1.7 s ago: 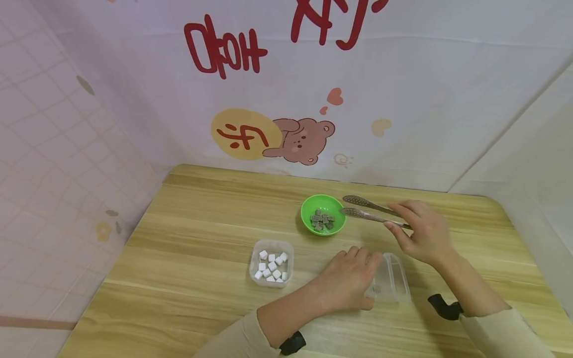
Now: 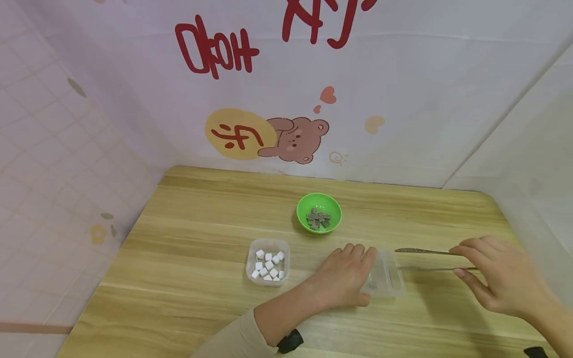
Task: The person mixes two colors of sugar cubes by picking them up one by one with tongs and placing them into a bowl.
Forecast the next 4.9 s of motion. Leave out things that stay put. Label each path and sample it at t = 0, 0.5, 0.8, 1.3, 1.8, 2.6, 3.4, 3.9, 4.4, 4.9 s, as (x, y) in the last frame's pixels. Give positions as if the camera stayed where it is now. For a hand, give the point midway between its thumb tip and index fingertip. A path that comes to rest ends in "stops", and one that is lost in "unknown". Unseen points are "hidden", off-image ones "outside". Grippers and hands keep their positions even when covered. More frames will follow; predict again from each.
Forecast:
metal tongs: (446, 261) (420, 269) (412, 271) (407, 276) (418, 272) (440, 247) (389, 218) (366, 211) (366, 210) (377, 208)
brown sugar cube: (372, 284) (372, 284) (372, 284) (373, 283) (379, 275) (394, 240) (350, 215) (329, 209) (326, 217) hidden
right hand: (458, 263) (428, 271) (424, 272) (420, 279) (426, 276) (457, 253) (405, 224) (377, 214) (375, 213) (384, 210)

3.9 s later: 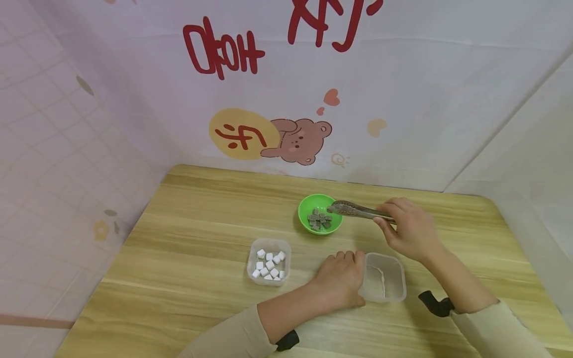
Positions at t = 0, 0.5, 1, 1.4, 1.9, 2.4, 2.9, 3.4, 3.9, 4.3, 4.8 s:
metal tongs: (367, 213) (367, 212) (378, 210) (384, 214) (388, 222) (374, 227) (370, 228) (371, 228) (370, 232) (371, 231) (361, 242)
left hand: (362, 287) (363, 286) (362, 284) (348, 275) (311, 263) (277, 262) (260, 261) (260, 268) (262, 269) (263, 267) (267, 259)
right hand: (378, 216) (376, 215) (385, 212) (394, 214) (393, 222) (387, 228) (380, 231) (381, 232) (380, 235) (381, 235) (370, 245)

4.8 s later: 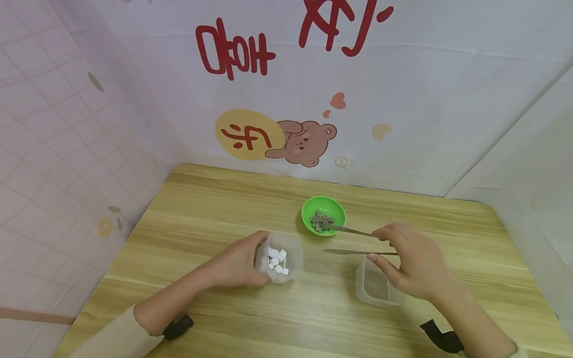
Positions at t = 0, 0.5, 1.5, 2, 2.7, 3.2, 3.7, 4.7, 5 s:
metal tongs: (365, 244) (346, 250) (323, 250) (319, 250) (316, 251) (318, 250) (334, 248) (359, 218) (360, 218)
white sugar cube: hidden hidden hidden hidden (281, 251) (281, 249) (295, 245) (323, 210) (318, 213)
right hand: (375, 246) (353, 252) (327, 253) (324, 253) (321, 255) (324, 254) (343, 252) (368, 221) (368, 221)

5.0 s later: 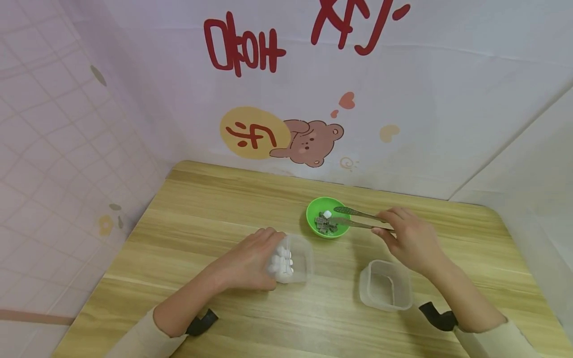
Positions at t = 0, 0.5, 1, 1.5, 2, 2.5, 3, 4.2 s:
metal tongs: (367, 221) (360, 238) (333, 253) (315, 259) (312, 261) (321, 259) (340, 247) (354, 241)
white sugar cube: hidden hidden hidden hidden hidden (285, 262) (304, 247) (324, 226)
right hand: (376, 224) (363, 240) (340, 253) (321, 260) (320, 264) (325, 259) (353, 250) (360, 243)

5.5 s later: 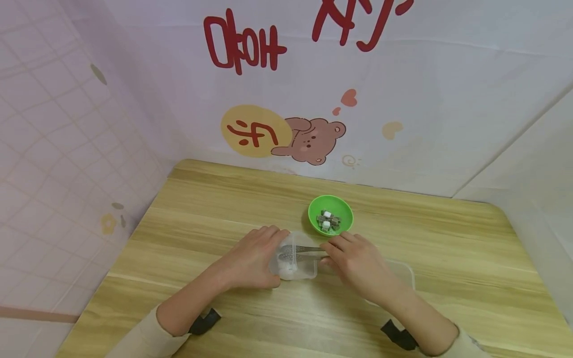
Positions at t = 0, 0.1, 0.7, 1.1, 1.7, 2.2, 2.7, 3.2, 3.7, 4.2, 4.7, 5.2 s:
metal tongs: (319, 253) (319, 253) (342, 243) (370, 217) (375, 216) (366, 227) (344, 247) (322, 251) (316, 250) (335, 246) (361, 226) (374, 216)
white sugar cube: hidden hidden (304, 242) (330, 213) (331, 220) stops
white sugar cube: hidden hidden hidden hidden hidden hidden hidden hidden hidden (298, 240) (323, 217) (338, 207)
right hand: (322, 257) (324, 256) (351, 245) (380, 223) (383, 220) (373, 231) (350, 250) (328, 256) (322, 255) (342, 250) (372, 232) (384, 222)

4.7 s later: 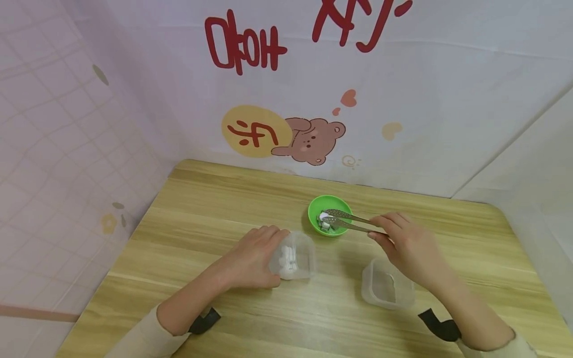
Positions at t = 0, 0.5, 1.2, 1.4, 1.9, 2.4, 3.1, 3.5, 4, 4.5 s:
metal tongs: (361, 225) (374, 215) (370, 218) (363, 223) (345, 242) (326, 254) (317, 255) (326, 252) (349, 237) (370, 216)
white sugar cube: (323, 216) (338, 206) (329, 210) stops
white sugar cube: hidden hidden hidden hidden hidden hidden hidden (293, 254) (312, 236) (335, 211)
right hand: (371, 231) (384, 221) (381, 222) (374, 226) (352, 245) (332, 257) (324, 258) (334, 252) (359, 239) (377, 219)

